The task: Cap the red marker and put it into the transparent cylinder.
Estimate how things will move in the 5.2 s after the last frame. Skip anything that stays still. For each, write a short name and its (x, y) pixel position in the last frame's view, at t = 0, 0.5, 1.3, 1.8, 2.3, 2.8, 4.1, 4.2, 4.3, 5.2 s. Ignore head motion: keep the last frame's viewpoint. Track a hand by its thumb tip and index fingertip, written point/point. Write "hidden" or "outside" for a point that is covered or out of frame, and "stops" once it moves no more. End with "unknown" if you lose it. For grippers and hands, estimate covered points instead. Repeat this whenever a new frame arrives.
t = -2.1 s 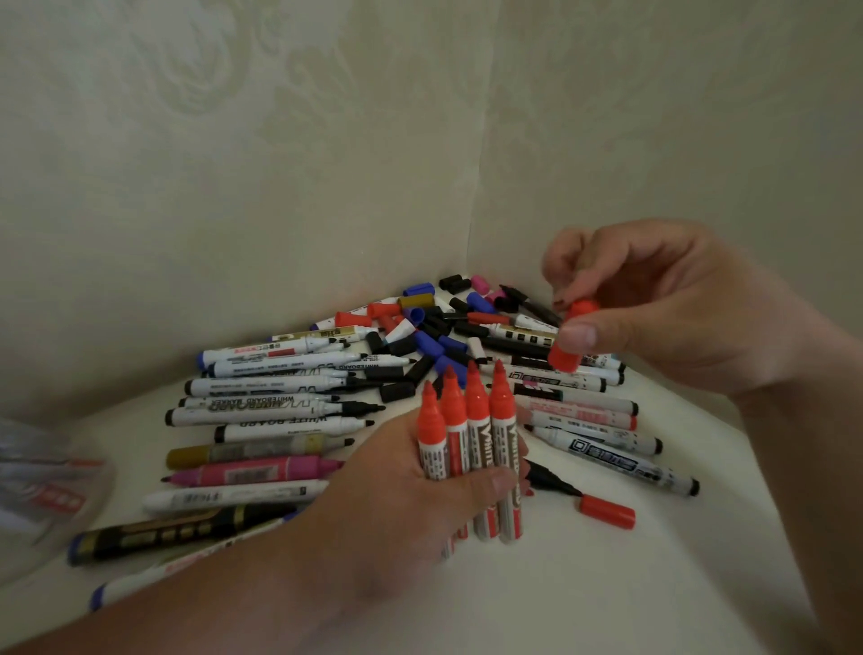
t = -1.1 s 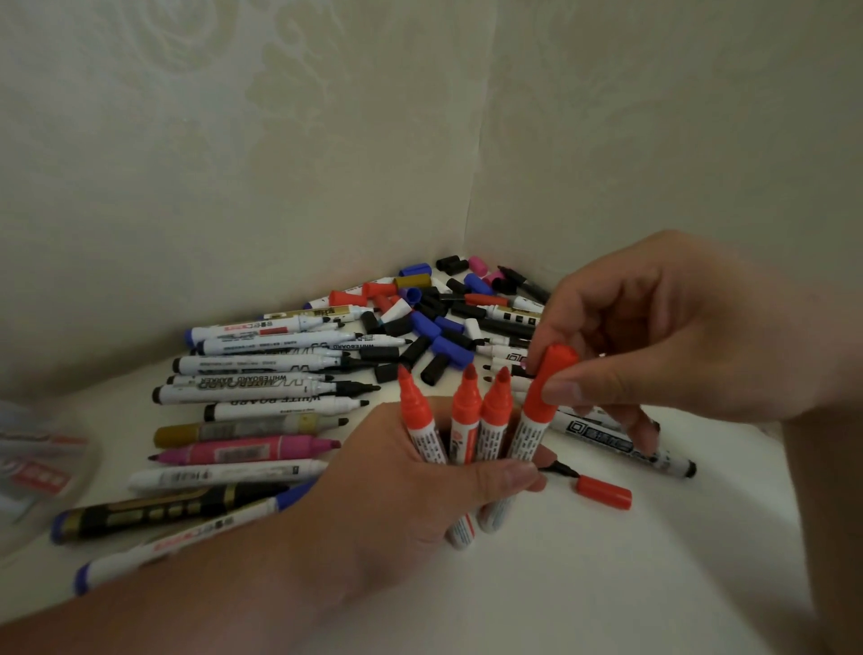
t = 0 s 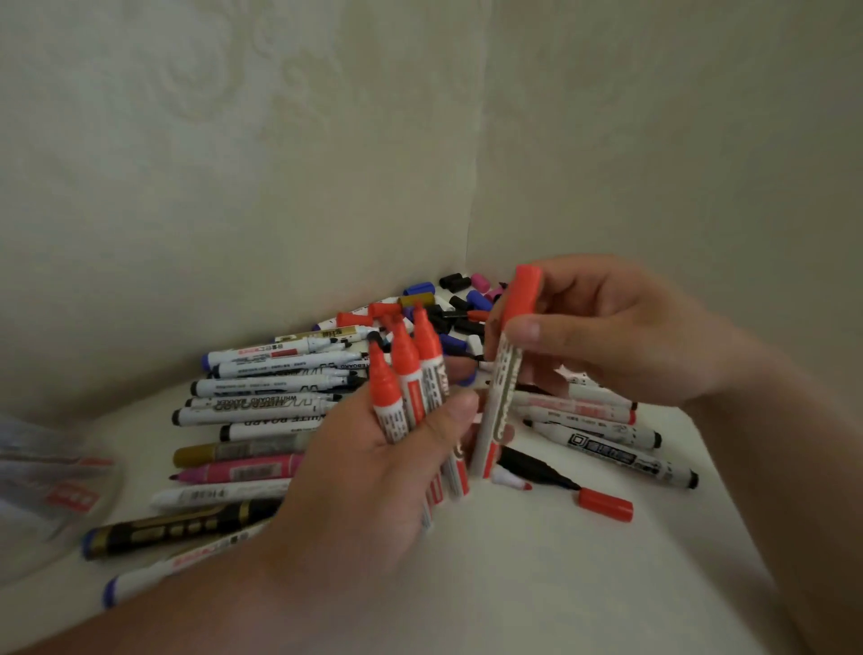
red whiteboard marker: (504, 374) (25, 64) hidden hidden hidden hidden hidden hidden hidden hidden
bunch of three red whiteboard markers: (419, 409) outside (336, 466) (457, 472) (461, 459) (453, 444) (451, 448) (449, 447) (448, 448) (435, 437)
red marker cap: (520, 297) outside hidden hidden hidden hidden hidden hidden hidden hidden
red marker cap: (384, 309) (384, 309) (384, 309) (384, 309) (378, 310) (378, 299) (524, 354) (502, 384) (505, 383) (483, 373)
left hand: (468, 401)/(492, 374) (78, 458)/(77, 528) (438, 444)/(387, 481) (527, 467)/(527, 445) (506, 465)/(521, 450) (491, 463)/(507, 434) (511, 467)/(521, 446) (509, 468)/(519, 439) (512, 470)/(519, 438) (490, 444)/(503, 422)
right hand: (503, 331)/(495, 341) outside (394, 177)/(391, 168) (477, 299)/(479, 295) (381, 305)/(374, 303) (380, 307)/(378, 299) (493, 365)/(498, 363) (478, 396)/(485, 387) (478, 394)/(485, 386) (447, 408)/(480, 411)

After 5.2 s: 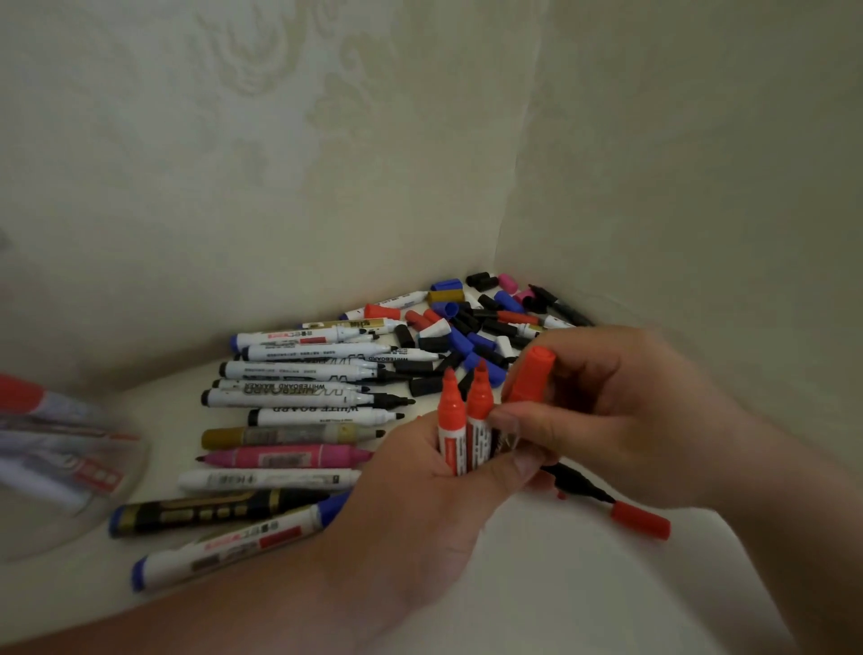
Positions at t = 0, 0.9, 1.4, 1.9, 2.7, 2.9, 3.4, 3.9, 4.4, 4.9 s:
bunch of three red whiteboard markers: (479, 439) (473, 422) (495, 440) (496, 432) (493, 435) (493, 439) (482, 442) (494, 433) (514, 420) (477, 411)
red marker cap: (530, 377) (512, 373) (537, 389) (521, 375) (503, 380) (509, 385) (493, 387) (509, 378) (551, 336) (471, 342)
red marker cap: (383, 312) (380, 310) (386, 302) (555, 248) (598, 356) (558, 398) (546, 408) (549, 383) (576, 342) (500, 355)
left hand: (537, 451)/(552, 429) (521, 427)/(534, 379) (567, 440)/(517, 425) (553, 449)/(527, 387) (551, 451)/(551, 441) (549, 456)/(552, 446) (532, 458)/(536, 456) (543, 419)/(555, 435) (517, 403)/(539, 442) (552, 435)/(579, 446)
right hand: (504, 412)/(528, 416) (390, 313)/(379, 306) (385, 315)/(386, 302) (557, 262)/(543, 267) (607, 352)/(578, 344) (568, 408)/(545, 398) (541, 421)/(531, 420) (500, 417)/(502, 395) (529, 353)/(532, 363) (488, 261)/(493, 284)

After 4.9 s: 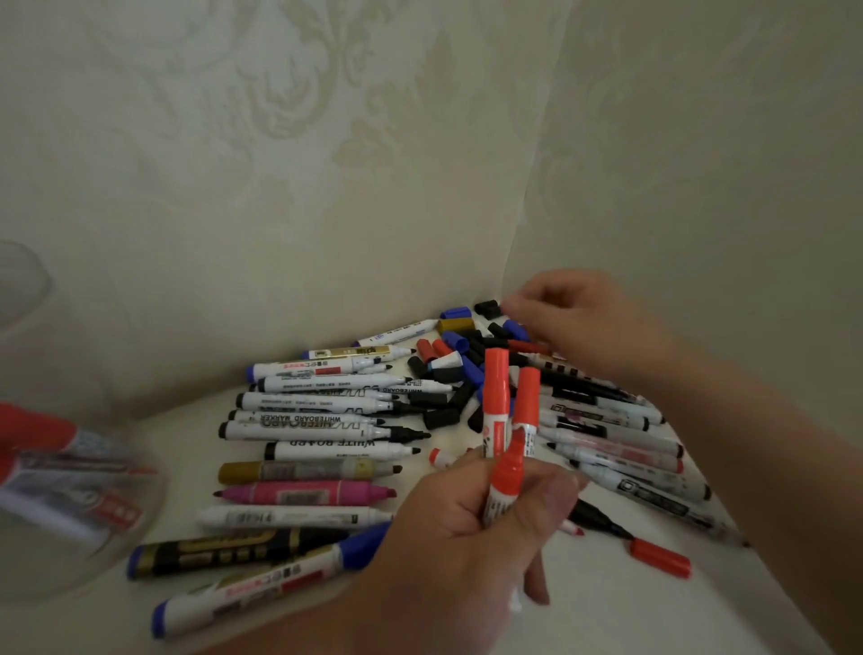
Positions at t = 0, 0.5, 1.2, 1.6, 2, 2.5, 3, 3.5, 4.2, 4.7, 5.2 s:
bunch of three red whiteboard markers: (506, 452) (515, 448) (513, 449) (539, 470) (517, 451) (519, 453) (513, 467) (521, 467) (520, 448) (514, 441) (499, 446)
red marker cap: (496, 381) (494, 382) (503, 383) (540, 408) (516, 393) (538, 404) (535, 403) (532, 401) (510, 383) (516, 381) (518, 367)
red marker cap: (527, 396) (513, 382) (523, 386) (559, 420) (537, 405) (560, 427) hidden hidden (537, 390) (538, 391) (540, 369)
red marker cap: (442, 348) (442, 348) (426, 345) (434, 350) (467, 292) (617, 349) (544, 441) (553, 463) (553, 432) (555, 410) (561, 389)
left hand: (587, 481)/(607, 488) (564, 460)/(607, 454) (606, 500)/(601, 493) (653, 554)/(593, 524) (623, 526)/(566, 522) (631, 526)/(549, 523) (622, 522)/(559, 514) (629, 536)/(592, 481) (618, 536)/(601, 470) (604, 519)/(581, 452) (575, 514)/(500, 338)
right hand: (504, 295)/(508, 318) (444, 352)/(421, 334) (435, 351)/(424, 337) (439, 356)/(434, 346) (463, 294)/(466, 289) (650, 322)/(624, 333) (540, 431)/(538, 424) (546, 482)/(541, 470) (522, 498)/(547, 484) (483, 462)/(472, 335) (493, 407)/(483, 363)

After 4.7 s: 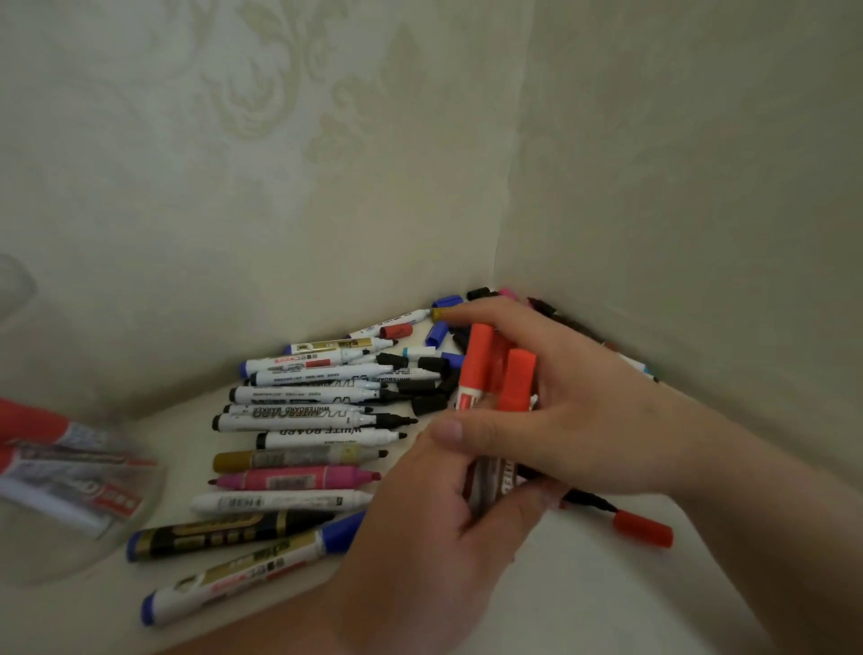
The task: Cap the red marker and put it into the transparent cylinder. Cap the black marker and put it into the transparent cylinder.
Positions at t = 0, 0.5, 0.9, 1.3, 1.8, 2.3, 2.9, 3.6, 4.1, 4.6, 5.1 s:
bunch of three red whiteboard markers: (491, 419) (476, 424) (414, 375) outside outside outside hidden hidden hidden hidden hidden
red marker cap: (476, 357) (479, 343) (392, 290) hidden hidden hidden hidden hidden hidden hidden hidden
red marker cap: (498, 365) (501, 344) (430, 296) hidden hidden hidden hidden hidden hidden hidden hidden
red marker cap: (516, 382) (524, 362) (460, 320) outside hidden hidden hidden hidden hidden hidden hidden
left hand: (562, 485)/(547, 423) (542, 483)/(461, 316) (485, 449)/(450, 336) outside outside (385, 425)/(327, 469) (596, 525)/(591, 533) (336, 340)/(346, 351) (295, 370)/(308, 366) (314, 326)/(338, 336) (344, 378)/(348, 386)
right hand: (439, 433)/(435, 316) (449, 381)/(448, 342) (354, 360)/(383, 348) unknown

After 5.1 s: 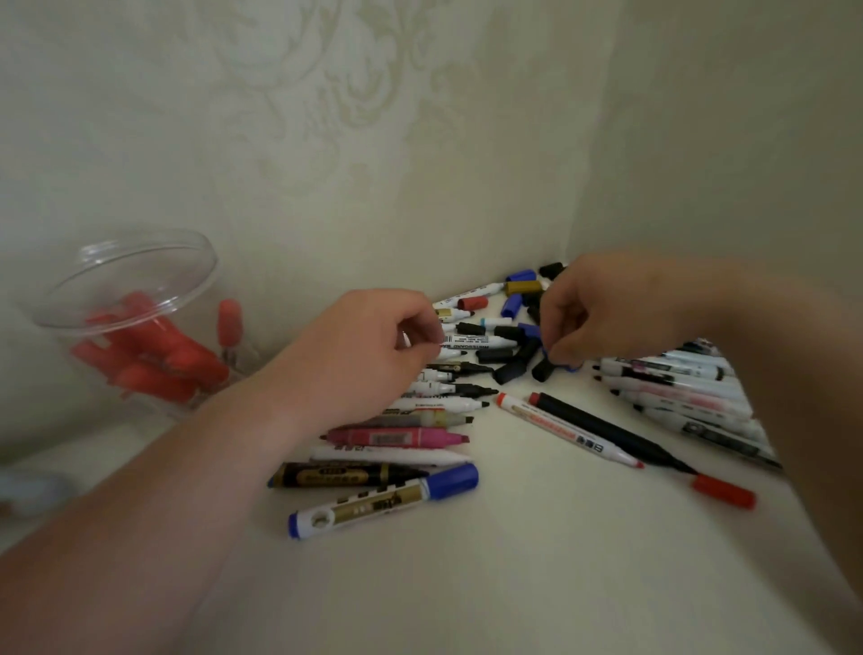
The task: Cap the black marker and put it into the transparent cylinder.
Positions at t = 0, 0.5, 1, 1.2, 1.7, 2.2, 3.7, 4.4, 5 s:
slim white marker with red tip: (569, 431) (594, 441) (615, 363) (617, 370) (623, 402) (612, 402) (621, 378) (603, 371) (601, 377)
slim red marker cap: (724, 492) (724, 492) (724, 492) (724, 492) (724, 492) (724, 492) (724, 492) (726, 476) (657, 361)
dark red marker cap: (472, 303) (472, 303) (472, 303) (472, 303) (472, 303) (472, 303) (658, 327) (680, 348) (699, 365)
long red marker cap: (597, 304) (597, 304) (597, 304) (597, 304) (580, 301) hidden (711, 289) (705, 307) (700, 320)
left hand: (441, 339)/(448, 345) (606, 412)/(610, 405) (643, 357)/(657, 343) (630, 362)/(656, 370) (678, 383)/(653, 393) (663, 377)/(652, 397) (630, 380)/(661, 376) (619, 355)/(639, 402) (611, 360)/(643, 391)
right hand: (546, 352)/(548, 354) (631, 333)/(636, 338) (639, 330)/(653, 338) (635, 283)/(627, 285) (573, 299)/(583, 298) (501, 266)/(497, 270) (672, 320)/(654, 329) (700, 456)/(755, 444) (647, 342)/(665, 361)

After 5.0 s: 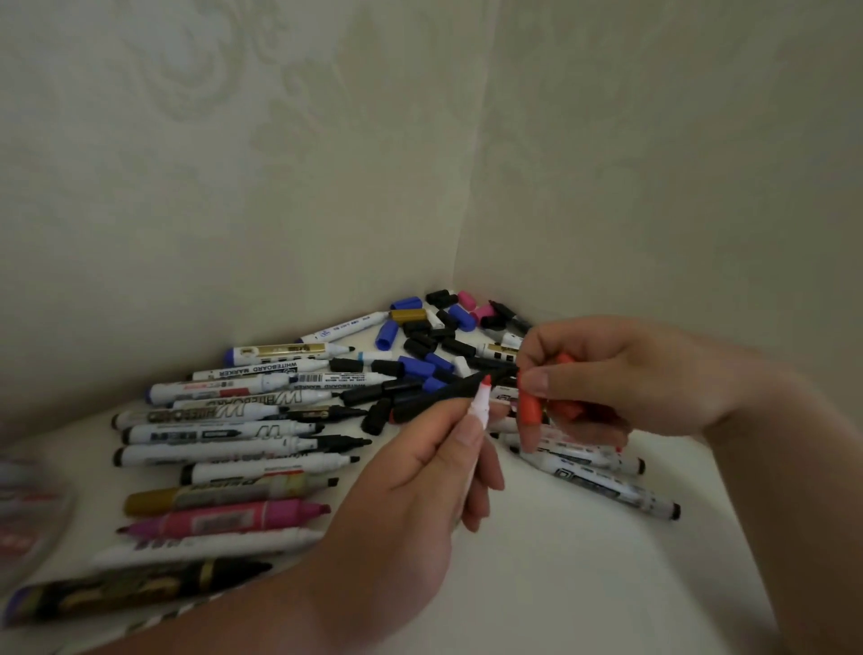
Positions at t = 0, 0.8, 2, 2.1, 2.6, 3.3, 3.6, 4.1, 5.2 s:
slim white marker with red tip: (475, 425) (496, 432) (476, 464) (479, 463) (449, 468) (449, 452) (405, 365) (332, 361) outside
slim red marker cap: (530, 402) (526, 379) (499, 391) (505, 396) (455, 426) (451, 399) (405, 280) (351, 273) outside
dark red marker cap: (566, 408) (563, 357) (556, 378) (556, 380) (520, 404) (491, 372) (492, 376) hidden hidden
long red marker cap: (566, 363) (591, 347) (559, 366) (568, 366) (538, 386) (521, 368) (520, 388) (429, 320) outside
left hand: (478, 415)/(513, 444) (509, 450)/(534, 420) (491, 432)/(523, 443) (484, 423)/(516, 456) (485, 389)/(492, 455) (434, 373)/(469, 488) (407, 321)/(444, 339) (366, 335)/(373, 307) outside
right hand: (518, 387)/(536, 406) (555, 393)/(519, 389) (518, 395)/(489, 388) (514, 406)/(489, 394) (478, 447)/(457, 426) (506, 328)/(451, 340) (498, 372)/(460, 348) (324, 311)/(346, 336) outside

